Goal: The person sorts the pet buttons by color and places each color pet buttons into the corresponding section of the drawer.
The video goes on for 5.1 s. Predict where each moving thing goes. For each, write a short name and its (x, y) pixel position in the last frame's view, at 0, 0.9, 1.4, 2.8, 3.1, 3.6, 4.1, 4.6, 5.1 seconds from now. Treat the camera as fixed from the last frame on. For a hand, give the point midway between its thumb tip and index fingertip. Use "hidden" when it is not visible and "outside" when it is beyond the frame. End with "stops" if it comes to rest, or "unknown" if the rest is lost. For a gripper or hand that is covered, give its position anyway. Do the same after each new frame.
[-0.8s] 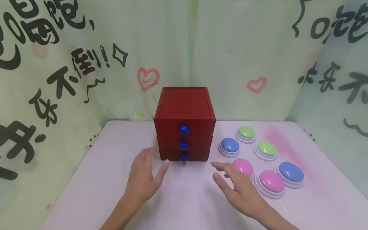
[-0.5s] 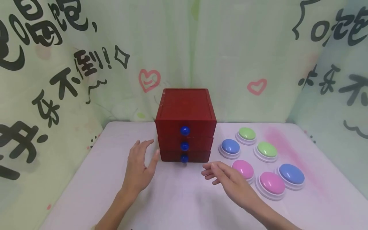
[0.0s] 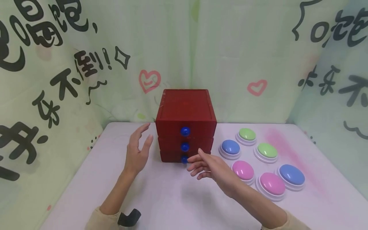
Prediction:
red drawer with blue knob: (185, 130) (185, 130) (185, 130) (185, 148) (185, 152) stops
left hand: (156, 129) (166, 110) (166, 111) stops
right hand: (197, 155) (191, 137) (188, 133) (186, 152) (186, 156) (184, 164) (191, 173) (226, 148) (245, 125)

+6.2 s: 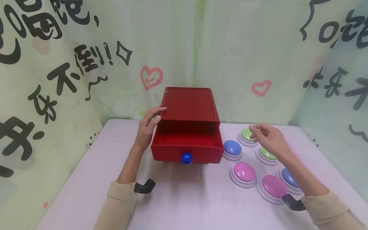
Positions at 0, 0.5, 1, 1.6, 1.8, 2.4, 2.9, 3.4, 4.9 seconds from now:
green pet button with white base: (267, 155) (267, 155) (267, 155) (266, 151) (266, 152) (267, 151) (269, 149) (268, 147) (257, 131)
right hand: (253, 129) (260, 132) (262, 141) (263, 150) (263, 151) (264, 150) (266, 147) (264, 144) (255, 127)

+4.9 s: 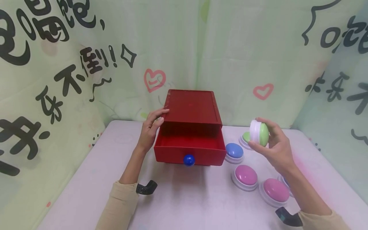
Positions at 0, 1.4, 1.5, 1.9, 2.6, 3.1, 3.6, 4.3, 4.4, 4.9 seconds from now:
green pet button with white base: (259, 134) (217, 126) (212, 126) (197, 124) (179, 128) (176, 134) (175, 142) stops
right hand: (257, 130) (215, 126) (209, 126) (193, 125) (177, 129) (174, 131) (176, 127) (194, 110) (199, 107) (221, 96)

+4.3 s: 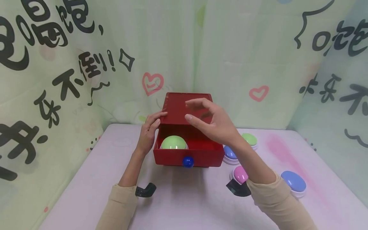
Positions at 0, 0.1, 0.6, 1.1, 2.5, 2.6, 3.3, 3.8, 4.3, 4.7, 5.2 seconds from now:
right hand: (192, 112) (197, 109) (218, 98) (228, 102) (239, 127) (240, 128) (245, 132) (248, 135) (248, 137) stops

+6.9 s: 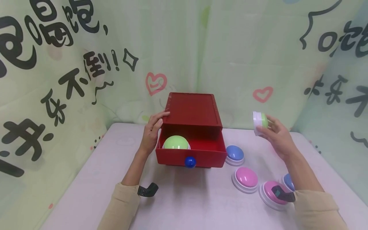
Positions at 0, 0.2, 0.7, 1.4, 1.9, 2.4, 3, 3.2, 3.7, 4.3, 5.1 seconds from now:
green pet button with white base: (260, 123) (260, 122) (256, 121) (246, 124) (243, 123) (236, 123) (221, 127) (216, 130) (211, 135) (209, 136) (203, 144)
right hand: (264, 121) (263, 120) (260, 120) (251, 122) (247, 122) (241, 123) (226, 126) (222, 129) (215, 133) (215, 134) (214, 139)

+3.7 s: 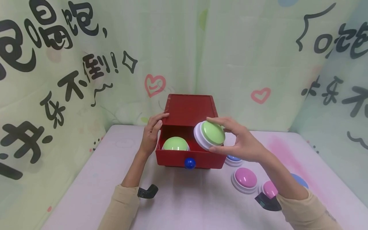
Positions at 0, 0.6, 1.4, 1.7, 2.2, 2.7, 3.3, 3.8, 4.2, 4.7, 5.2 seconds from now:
red drawer with blue knob: (190, 158) (190, 158) (190, 158) (190, 158) (190, 158) (190, 158) (186, 158) (185, 153) (185, 144) (186, 136) (186, 134)
green pet button with white base: (210, 135) (208, 137) (202, 145) (202, 145) (202, 145) (202, 145) (202, 145) (202, 145) (202, 145) hidden hidden
right hand: (214, 134) (214, 135) (213, 139) (209, 148) (204, 165) (195, 173) (191, 169) (192, 161) (192, 152) (193, 143) (193, 140)

